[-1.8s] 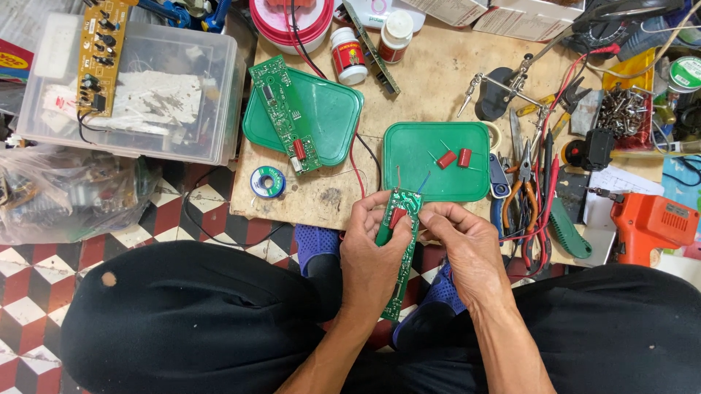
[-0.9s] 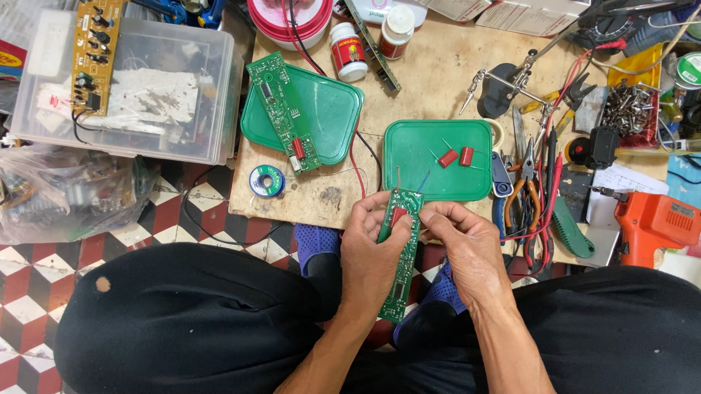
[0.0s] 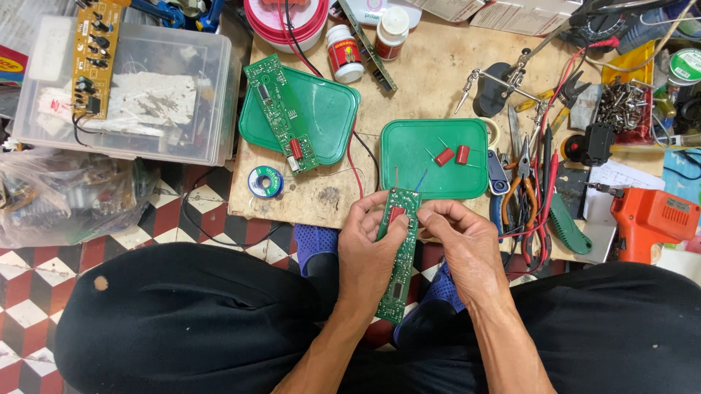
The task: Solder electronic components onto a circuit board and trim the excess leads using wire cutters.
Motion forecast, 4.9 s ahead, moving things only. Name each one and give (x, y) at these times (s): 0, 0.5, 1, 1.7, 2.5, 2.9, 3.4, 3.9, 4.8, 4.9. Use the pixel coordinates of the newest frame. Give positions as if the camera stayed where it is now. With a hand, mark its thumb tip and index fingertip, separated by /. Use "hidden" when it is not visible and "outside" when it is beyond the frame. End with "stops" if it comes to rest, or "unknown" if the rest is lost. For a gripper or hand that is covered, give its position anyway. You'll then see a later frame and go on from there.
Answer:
green circuit board with red capacitor and short wires: (400, 255) (400, 255) (406, 246) (415, 246) (418, 248) (419, 248) (418, 249) (412, 254) (405, 251) (406, 250)
left hand: (405, 218)/(388, 192) (408, 216)/(393, 192) (412, 220)/(396, 189) (414, 219)/(409, 191) (422, 223)/(417, 200) (422, 224)/(417, 201) (422, 224)/(416, 200) (416, 218)/(408, 193) (412, 213)/(405, 194) (412, 213)/(404, 194)
right hand: (419, 213)/(417, 209) (419, 213)/(418, 209) (418, 209)/(421, 209) (434, 207)/(433, 207) (435, 206)/(436, 208) (437, 207)/(439, 212) (439, 206)/(440, 214) (442, 207)/(436, 209) (433, 212)/(428, 213) (433, 213)/(427, 213)

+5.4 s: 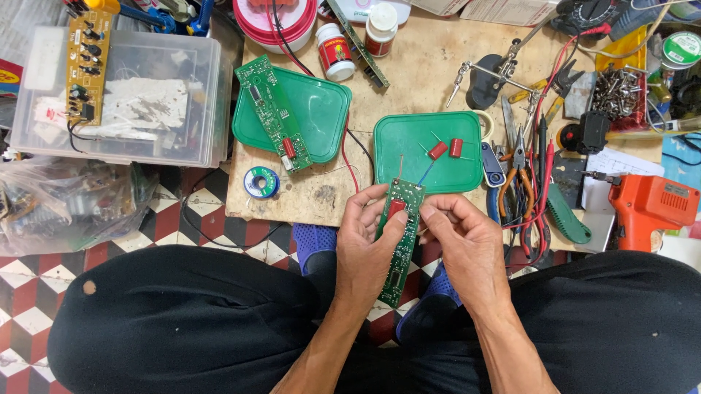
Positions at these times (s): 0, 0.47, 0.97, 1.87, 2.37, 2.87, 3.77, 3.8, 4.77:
green circuit board with red capacitor and short wires: (400, 244) (397, 243) (396, 243) (406, 257) (393, 246) (393, 241) (411, 245) (410, 245) (437, 249)
orange soldering gun: (652, 205) (652, 205) (652, 205) (652, 205) outside outside outside outside outside
left hand: (403, 214)/(385, 186) (404, 214)/(389, 184) (404, 215)/(389, 183) (413, 225)/(391, 197) (399, 224)/(383, 198) (400, 218)/(384, 194) (419, 220)/(399, 196) (419, 220)/(400, 196) (446, 215)/(421, 189)
right hand: (426, 208)/(420, 207) (425, 209)/(419, 207) (421, 210)/(417, 209) (698, 255)/(695, 278) outside/(699, 282) outside/(682, 293) (664, 297)/(661, 306) (665, 297)/(662, 307) outside

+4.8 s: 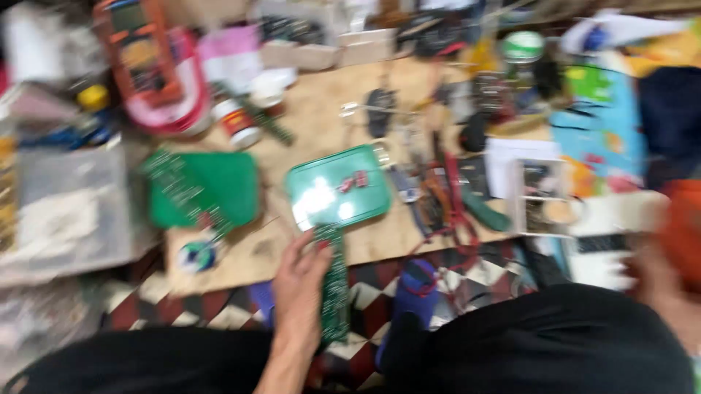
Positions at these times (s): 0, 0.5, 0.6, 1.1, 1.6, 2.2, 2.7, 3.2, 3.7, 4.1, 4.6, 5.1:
orange soldering gun: (681, 228) (507, 245) (456, 260) (424, 276) (417, 277) (409, 279) (406, 280) (401, 281) (395, 283) (391, 286) (400, 283) (525, 235)
right hand: (611, 227)/(628, 229) (459, 257)/(502, 210) (419, 278)/(466, 233) (403, 289)/(407, 273) (402, 290)/(404, 285) (400, 291)/(402, 291) (400, 290)/(402, 289) (400, 290)/(402, 289) (399, 290)/(402, 287) (403, 289)/(404, 285) (413, 282)/(422, 263) (546, 232)/(562, 233)

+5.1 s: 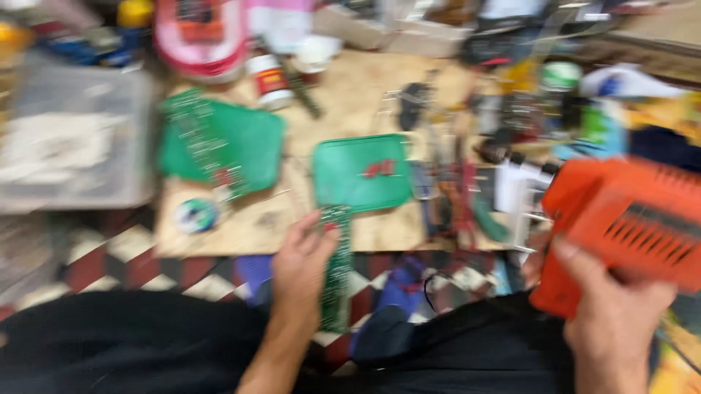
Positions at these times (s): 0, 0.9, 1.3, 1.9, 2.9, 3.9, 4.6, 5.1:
orange soldering gun: (619, 228) (549, 207) (535, 197) stops
right hand: (559, 237)/(571, 239) (539, 211)/(527, 237) unknown

